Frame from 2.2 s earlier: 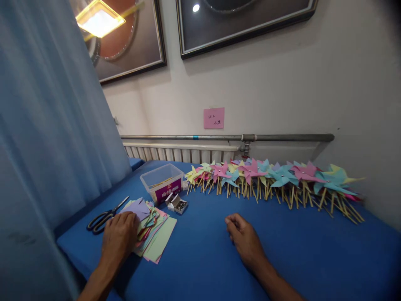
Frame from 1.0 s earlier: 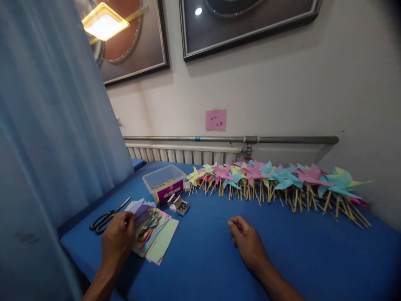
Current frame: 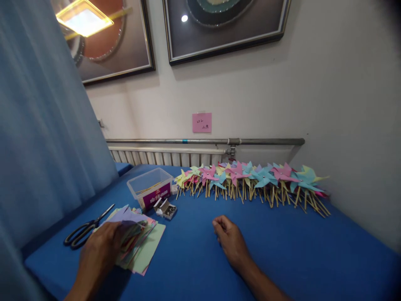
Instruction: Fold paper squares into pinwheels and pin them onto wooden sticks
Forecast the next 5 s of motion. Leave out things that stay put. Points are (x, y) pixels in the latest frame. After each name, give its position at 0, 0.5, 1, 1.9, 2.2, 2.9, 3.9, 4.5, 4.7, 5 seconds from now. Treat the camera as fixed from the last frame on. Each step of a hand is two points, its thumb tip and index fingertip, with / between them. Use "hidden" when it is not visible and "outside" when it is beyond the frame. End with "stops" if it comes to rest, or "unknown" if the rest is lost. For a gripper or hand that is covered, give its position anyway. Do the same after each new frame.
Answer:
purple paper square: (130, 218) (176, 214) (219, 221) (218, 222) (218, 223) (221, 222) (217, 224) stops
left hand: (121, 228)/(126, 227) (174, 213)/(173, 220) (220, 217)/(220, 218) (216, 216)/(212, 217) (211, 213)/(206, 214) (208, 222)/(218, 221) (214, 222)/(208, 223) stops
right hand: (213, 220)/(213, 227) (212, 217)/(212, 225) (224, 211)/(217, 211) (218, 217)/(215, 215) (217, 216)/(215, 217) (222, 213)/(219, 221) (215, 220)/(214, 223) (215, 220)/(213, 221) (220, 213)/(215, 214) (226, 209)/(218, 216)

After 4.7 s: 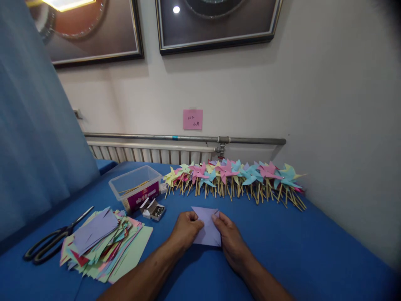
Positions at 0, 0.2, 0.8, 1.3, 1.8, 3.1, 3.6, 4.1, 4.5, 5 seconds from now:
purple paper square: (207, 226) (208, 226) (208, 230) (207, 232) (208, 232) (200, 219) (202, 221) (205, 224) stops
left hand: (204, 222)/(197, 224) (204, 224)/(197, 224) (203, 225)/(198, 226) (206, 227)/(200, 227) (206, 226)/(201, 226) (201, 215)/(197, 215) (202, 217)/(195, 219) (207, 220)/(199, 223) stops
right hand: (211, 213)/(205, 213) (217, 208)/(209, 215) (208, 218)/(210, 217) (207, 219)/(209, 220) (207, 223)/(209, 218) (211, 215)/(206, 208) (208, 217)/(208, 221) (209, 216)/(212, 224) (208, 219)/(211, 226) (207, 220)/(209, 214)

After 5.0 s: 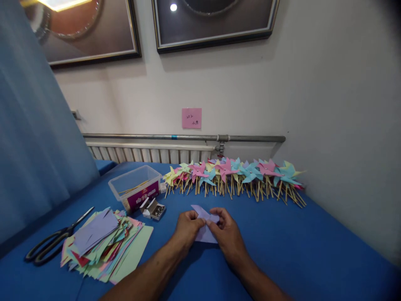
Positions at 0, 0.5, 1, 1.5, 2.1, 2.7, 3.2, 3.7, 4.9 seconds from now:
purple paper square: (206, 224) (205, 227) (198, 216) (203, 217) (205, 219) (207, 223) (209, 221) (211, 219) (211, 219)
left hand: (208, 220)/(201, 221) (208, 223)/(209, 218) (201, 212)/(201, 211) (206, 216)/(201, 215) (207, 217)/(206, 214) (211, 222)/(208, 220) (193, 206)/(191, 213) (159, 209)/(158, 210) (187, 213)/(190, 215)
right hand: (207, 219)/(209, 212) (208, 219)/(208, 205) (204, 227)/(201, 226) (207, 221)/(210, 230) (206, 220)/(210, 227) (206, 221)/(203, 217) unknown

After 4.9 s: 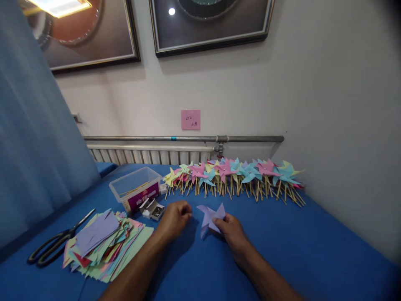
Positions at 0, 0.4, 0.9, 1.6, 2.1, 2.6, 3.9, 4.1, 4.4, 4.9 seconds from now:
left hand: (187, 214)/(190, 216) (190, 227)/(196, 230) (201, 220)/(201, 221) (204, 221)/(206, 223) stops

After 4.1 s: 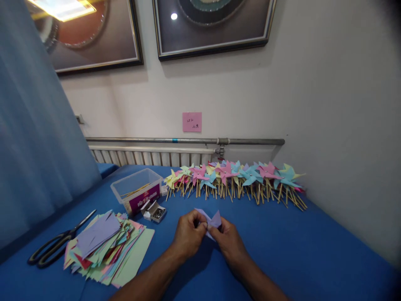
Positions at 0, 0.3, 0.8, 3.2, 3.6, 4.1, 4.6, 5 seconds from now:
thin wooden stick: hidden hidden hidden hidden (189, 207) (193, 214) (196, 217) hidden
right hand: (206, 223)/(204, 222) (207, 223)/(205, 223) (207, 224)/(206, 224) (210, 220)/(209, 216) (212, 218)/(212, 214) (210, 217)/(211, 214) (210, 217)/(210, 215) (208, 220)/(208, 217)

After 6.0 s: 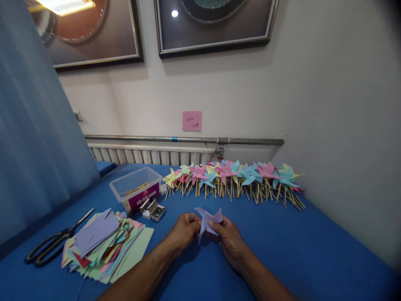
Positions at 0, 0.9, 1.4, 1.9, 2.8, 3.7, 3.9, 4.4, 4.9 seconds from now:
purple paper square: (208, 222) (216, 214) (208, 204) (201, 197) (203, 199) stops
small metal pin: hidden hidden (208, 203) (201, 196) (203, 197) stops
thin wooden stick: hidden (204, 225) (202, 218) (198, 213) (199, 214) (199, 214) stops
left hand: (204, 223)/(201, 226) (202, 227)/(201, 231) (202, 223)/(198, 225) (204, 218)/(196, 219) (203, 220)/(197, 220) stops
right hand: (208, 219)/(208, 217) (215, 212)/(217, 211) (219, 208)/(217, 214) (217, 215)/(216, 208) (215, 214)/(214, 208) (214, 214)/(213, 216) (219, 211)/(220, 201) (219, 210)/(216, 211) (214, 213)/(217, 227)

